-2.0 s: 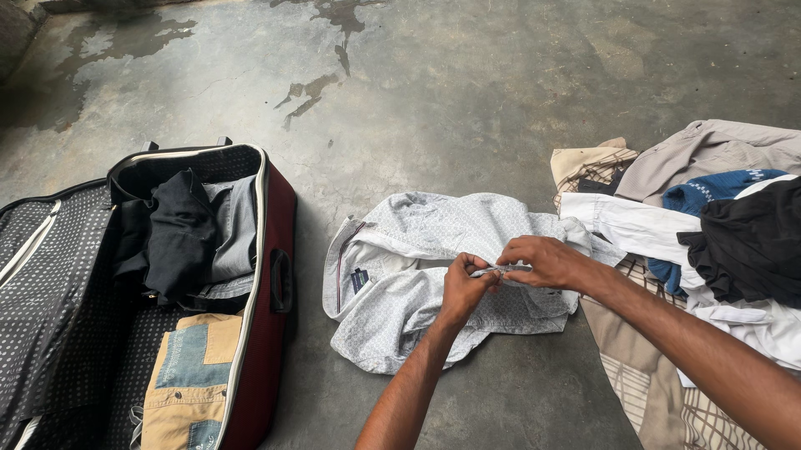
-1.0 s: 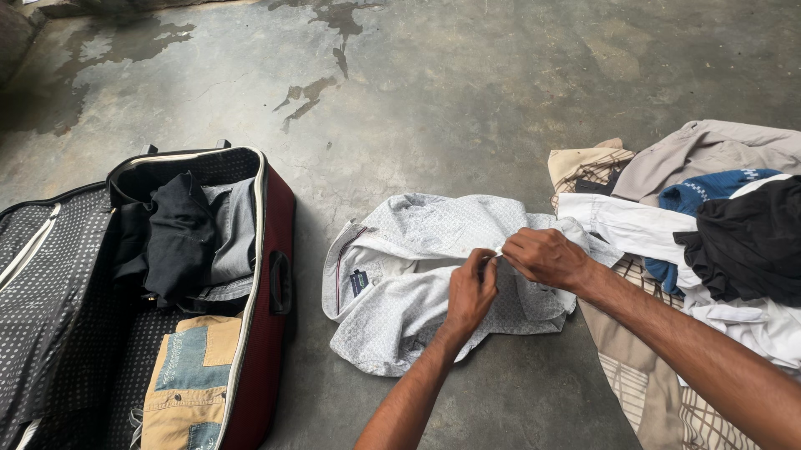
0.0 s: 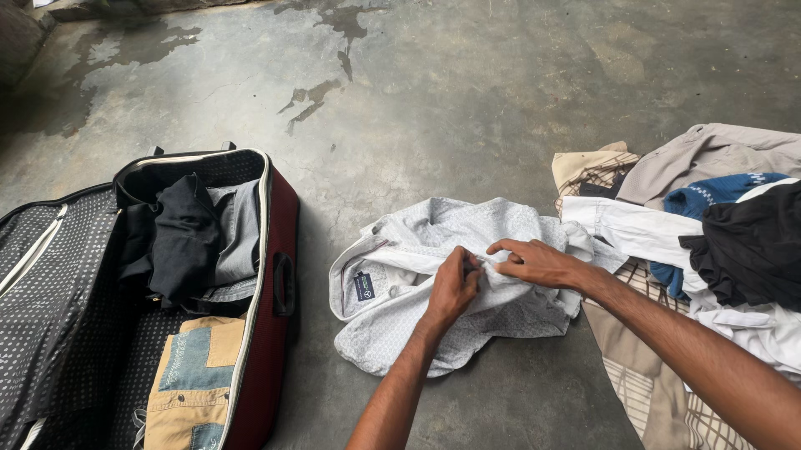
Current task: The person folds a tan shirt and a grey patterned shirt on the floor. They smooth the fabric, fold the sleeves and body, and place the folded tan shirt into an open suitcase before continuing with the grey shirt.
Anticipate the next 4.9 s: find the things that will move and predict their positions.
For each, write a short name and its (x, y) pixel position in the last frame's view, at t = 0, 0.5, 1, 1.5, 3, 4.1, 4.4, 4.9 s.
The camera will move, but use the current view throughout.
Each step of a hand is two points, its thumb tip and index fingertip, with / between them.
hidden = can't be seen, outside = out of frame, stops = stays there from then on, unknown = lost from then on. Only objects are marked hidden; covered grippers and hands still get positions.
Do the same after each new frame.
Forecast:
left hand: (478, 271)/(473, 263) (483, 281)/(473, 288) (486, 281)/(478, 294) (485, 277)/(485, 282) (487, 265)/(486, 264) (475, 266)/(474, 260) (433, 269)/(429, 262) (468, 298)/(462, 293)
right hand: (501, 267)/(492, 253) (502, 247)/(506, 250) (495, 260)/(498, 256) (492, 270)/(495, 270) (498, 266)/(496, 253) (483, 262)/(482, 253) (502, 268)/(504, 261) (504, 273)/(491, 265)

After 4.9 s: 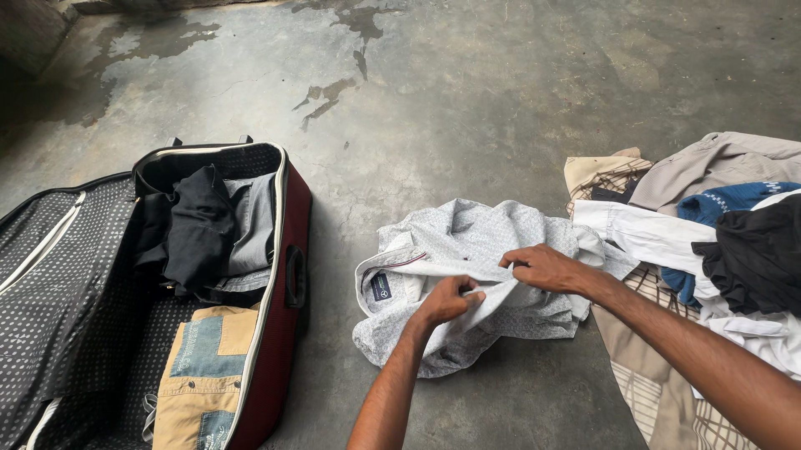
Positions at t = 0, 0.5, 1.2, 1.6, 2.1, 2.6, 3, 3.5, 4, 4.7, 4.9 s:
left hand: (482, 298)/(476, 293) (491, 289)/(485, 290) (477, 273)/(477, 272) (481, 275)/(480, 275) (484, 276)/(483, 277) (485, 273)/(484, 274) (492, 273)/(487, 261) (496, 268)/(492, 267) (455, 282)/(470, 262) (460, 301)/(458, 286) (457, 279)/(460, 276)
right hand: (519, 274)/(506, 267) (498, 273)/(498, 265) (494, 279)/(490, 266) (491, 280)/(491, 266) (496, 280)/(496, 270) (497, 281)/(495, 270) (500, 276)/(499, 265) (507, 267)/(501, 254) (513, 270)/(512, 260) (507, 282)/(496, 274) (509, 281)/(494, 272)

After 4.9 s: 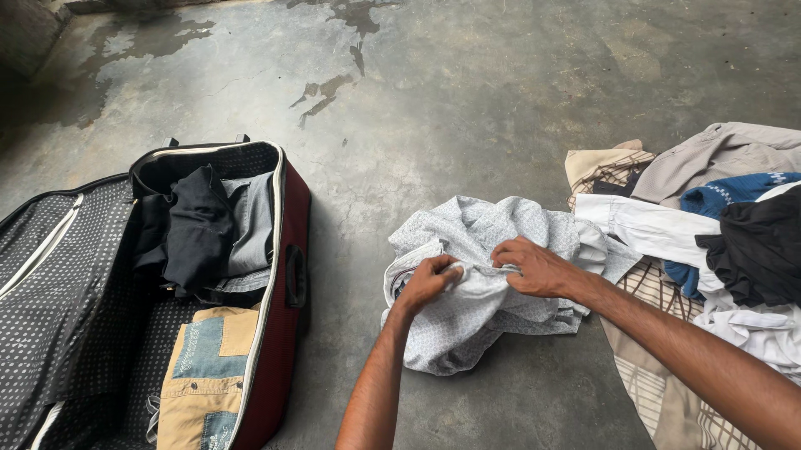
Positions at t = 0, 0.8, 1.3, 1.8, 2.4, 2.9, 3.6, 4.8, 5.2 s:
left hand: (459, 275)/(462, 272) (470, 290)/(468, 289) (469, 286)/(470, 287) (477, 287)/(476, 289) (477, 280)/(469, 287) (484, 285)/(478, 275) (471, 279)/(475, 270) (464, 275)/(465, 280) (478, 302)/(475, 292)
right hand: (511, 277)/(496, 267) (501, 289)/(489, 264) (509, 282)/(484, 272) (485, 290)/(485, 281) (486, 287)/(489, 274) (490, 290)/(495, 275) (495, 277)/(495, 276) (483, 273)/(495, 278) (484, 288)/(491, 298)

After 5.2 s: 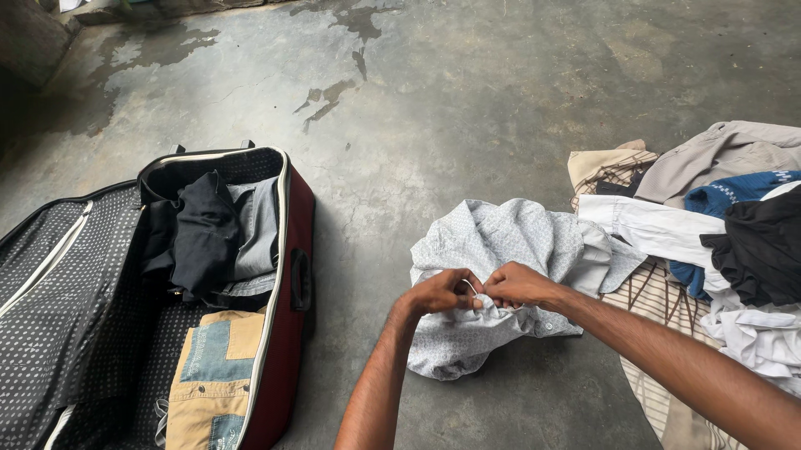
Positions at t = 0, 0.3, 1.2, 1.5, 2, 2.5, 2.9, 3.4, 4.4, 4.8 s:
left hand: (479, 303)/(476, 293) (472, 291)/(464, 287) (473, 283)/(466, 285) (471, 290)/(469, 288) (473, 287)/(472, 284) (478, 286)/(476, 284) (480, 281)/(477, 280) (481, 283)/(470, 282) (485, 274)/(481, 262) (481, 273)/(474, 273)
right hand: (485, 289)/(492, 299) (489, 272)/(491, 271) (482, 275)/(486, 273) (481, 280)/(480, 273) (482, 291)/(484, 278) (485, 289)/(494, 274) (488, 285)/(497, 276) (491, 283)/(493, 275) (497, 273)/(495, 261) (495, 273)/(495, 260)

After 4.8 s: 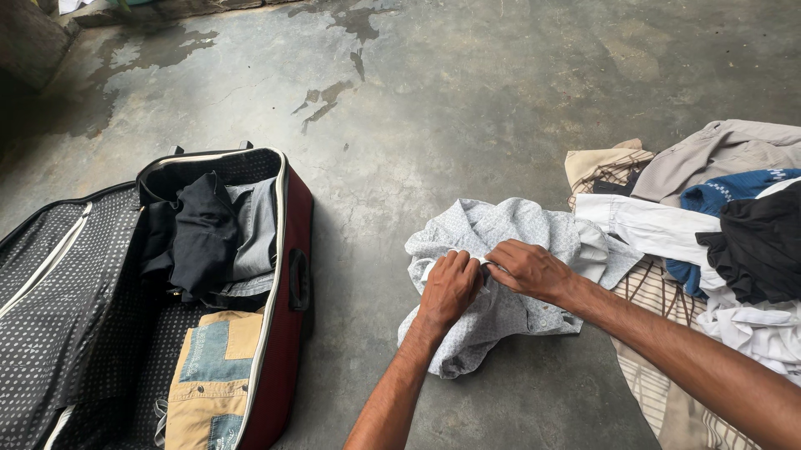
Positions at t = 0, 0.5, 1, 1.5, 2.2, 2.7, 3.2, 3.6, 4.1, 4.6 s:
grey patterned shirt: (498, 276) (499, 277) (502, 278) (502, 277) (506, 274) (502, 249) (512, 233) (508, 180) (490, 181) (594, 200)
left hand: (479, 273)/(471, 273) (485, 264)/(482, 252) (475, 263)/(481, 249) (473, 263)/(477, 258) (465, 254)/(448, 225) (425, 166)/(429, 129) (443, 227)/(432, 206) (326, 149)/(317, 130) (306, 119)/(299, 84) (367, 54)/(411, 61)
right hand: (492, 272)/(492, 259) (495, 264)/(496, 254) (488, 246)/(483, 237) (493, 257)/(487, 258) (510, 244)/(495, 233) (515, 216)/(501, 193) (529, 152)/(543, 136) (590, 100)/(608, 109) (707, 78)/(703, 63) (731, 244)/(739, 165)

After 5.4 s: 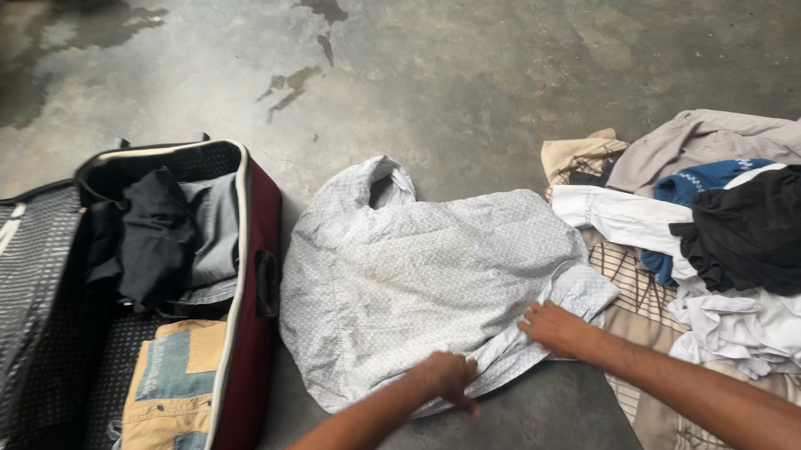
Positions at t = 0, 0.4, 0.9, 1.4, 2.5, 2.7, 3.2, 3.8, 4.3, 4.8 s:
grey patterned shirt: (432, 281) (437, 293) (435, 288) (438, 291) (435, 309) (437, 305) (439, 279) (429, 270) (434, 285) (430, 289)
left hand: (472, 409)/(460, 377) (485, 407)/(477, 367) (453, 449)/(460, 443) (419, 425)/(415, 405) outside/(425, 445) outside (413, 337)/(423, 327) (364, 348)/(338, 347) (333, 384)/(319, 366) (374, 355)/(356, 346)
right hand: (540, 342)/(526, 325) (532, 396)/(528, 393) (569, 353)/(557, 340) (584, 366)/(567, 352) (598, 355)/(587, 349) (598, 355)/(586, 347) (594, 353)/(593, 341) (576, 302)/(591, 303) (612, 328)/(618, 326) (575, 319)/(585, 309)

